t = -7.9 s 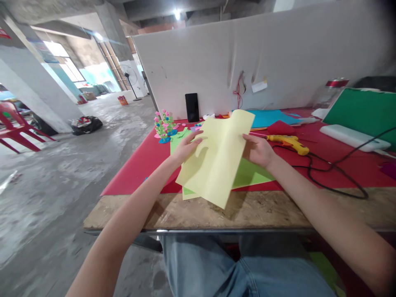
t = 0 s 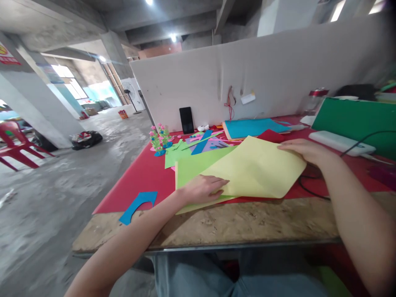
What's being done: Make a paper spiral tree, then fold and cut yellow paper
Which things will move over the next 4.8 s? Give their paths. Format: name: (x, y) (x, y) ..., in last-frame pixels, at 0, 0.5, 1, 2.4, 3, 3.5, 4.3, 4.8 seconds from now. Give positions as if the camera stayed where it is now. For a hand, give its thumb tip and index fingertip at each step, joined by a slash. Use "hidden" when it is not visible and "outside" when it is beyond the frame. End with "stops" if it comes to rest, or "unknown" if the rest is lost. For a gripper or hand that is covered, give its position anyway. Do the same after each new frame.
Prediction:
pale yellow paper sheet: (255, 169) (256, 170) (231, 137) (214, 160) (245, 158) (186, 183) (200, 188) (220, 181)
left hand: (222, 192)/(230, 184) (212, 181)/(228, 179) (175, 142)/(185, 136) (235, 145)/(237, 145) (176, 153)/(176, 156) (246, 185)/(249, 164) (216, 156)/(214, 162) (128, 207)/(135, 201)
right hand: (277, 146)/(275, 148) (280, 139)/(278, 141) (279, 101)/(278, 100) (247, 143)/(241, 143) (305, 127)/(308, 127) (225, 171)/(222, 174) (228, 176)/(222, 169) (252, 169)/(248, 168)

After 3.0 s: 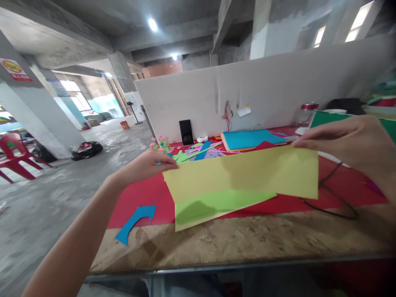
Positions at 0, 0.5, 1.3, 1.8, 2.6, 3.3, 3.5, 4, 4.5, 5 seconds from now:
pale yellow paper sheet: (243, 173) (185, 197) (200, 201) (220, 194) (230, 192) (201, 182) (199, 187) (202, 189) stops
blue paper scrap with curved cutout: (135, 219) (135, 219) (135, 219) (132, 220) (165, 182) stops
left hand: (176, 168)/(176, 170) (245, 200)/(247, 177) (215, 169)/(213, 175) (126, 223)/(134, 216) (167, 178)/(170, 176) (195, 179)/(197, 180) (197, 188)/(199, 187) (198, 190)/(201, 190) stops
right hand: (296, 144)/(299, 144) (224, 185)/(221, 188) (227, 190)/(220, 182) (250, 182)/(247, 181) (259, 182)/(256, 180) (223, 190)/(223, 185) (240, 175)/(241, 181) (252, 171)/(245, 168) (249, 172)/(246, 167) (260, 164)/(259, 153)

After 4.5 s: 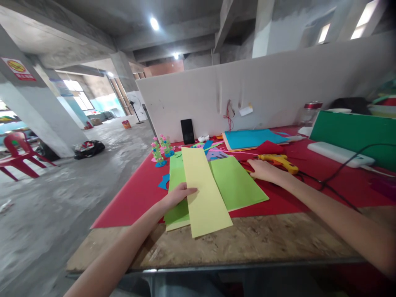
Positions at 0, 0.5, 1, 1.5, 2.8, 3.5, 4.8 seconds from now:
pale yellow paper sheet: (204, 191) (203, 191) (177, 151) (155, 145) (176, 152) (177, 153) (188, 162)
scissors with red and yellow handles: hidden (252, 160) (249, 159) (232, 176) (232, 183) stops
left hand: (200, 191)/(202, 191) (200, 191)/(202, 190) (177, 156)/(178, 153) (152, 151)/(152, 147) (159, 152)/(161, 150) (159, 152)/(162, 150) (175, 160)/(174, 152)
right hand: (251, 172)/(248, 167) (261, 164)/(261, 153) (242, 155)/(240, 157) (232, 176)/(213, 182) (230, 184)/(212, 191) (233, 183)/(216, 190) (229, 185)/(212, 189)

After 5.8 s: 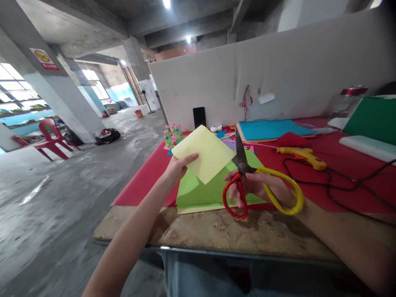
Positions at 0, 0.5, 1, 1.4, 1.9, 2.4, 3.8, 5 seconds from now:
pale yellow paper sheet: (204, 153) (205, 153) (203, 154) (204, 154) (207, 157) (208, 158) (199, 148) (224, 153)
scissors with red and yellow handles: (247, 176) (247, 176) (248, 178) (249, 179) (247, 179) (246, 181) (262, 166) (258, 192)
left hand: (197, 154)/(194, 141) (198, 155)/(195, 145) (197, 155)/(194, 146) (196, 155)/(195, 145) (199, 159)/(198, 148) (202, 159)/(199, 143) (190, 147)/(191, 144) (222, 183)/(227, 173)
right hand: (246, 175)/(228, 181) (246, 173)/(231, 181) (242, 176)/(233, 186) (241, 175)/(237, 189) (241, 180)/(230, 187) (242, 171)/(233, 187) (252, 168)/(250, 176) (221, 159)/(212, 156)

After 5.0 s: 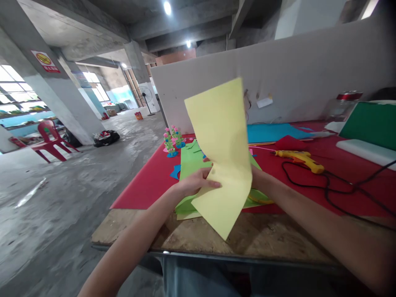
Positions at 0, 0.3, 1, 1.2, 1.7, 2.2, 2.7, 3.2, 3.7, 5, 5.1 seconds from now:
pale yellow paper sheet: (224, 157) (214, 175) (220, 172) (219, 170) (229, 207) (237, 191) (239, 180) (240, 181) (240, 114) (218, 146) (218, 144)
left hand: (221, 186)/(226, 176) (218, 179)/(218, 166) (217, 172)/(218, 164) (218, 174)/(216, 169) (216, 174)/(215, 173) (213, 169)/(211, 170) (212, 168)/(213, 170) (213, 169)/(214, 169) (203, 157)/(201, 157) (198, 157)/(197, 159) (199, 157)/(197, 159)
right hand: (221, 162)/(212, 160) (222, 154)/(221, 150) (230, 154)/(226, 150) (231, 155)/(227, 151) (230, 165)/(222, 159) (231, 165)/(226, 164) (232, 165)/(224, 162) (232, 164)/(224, 161) unknown

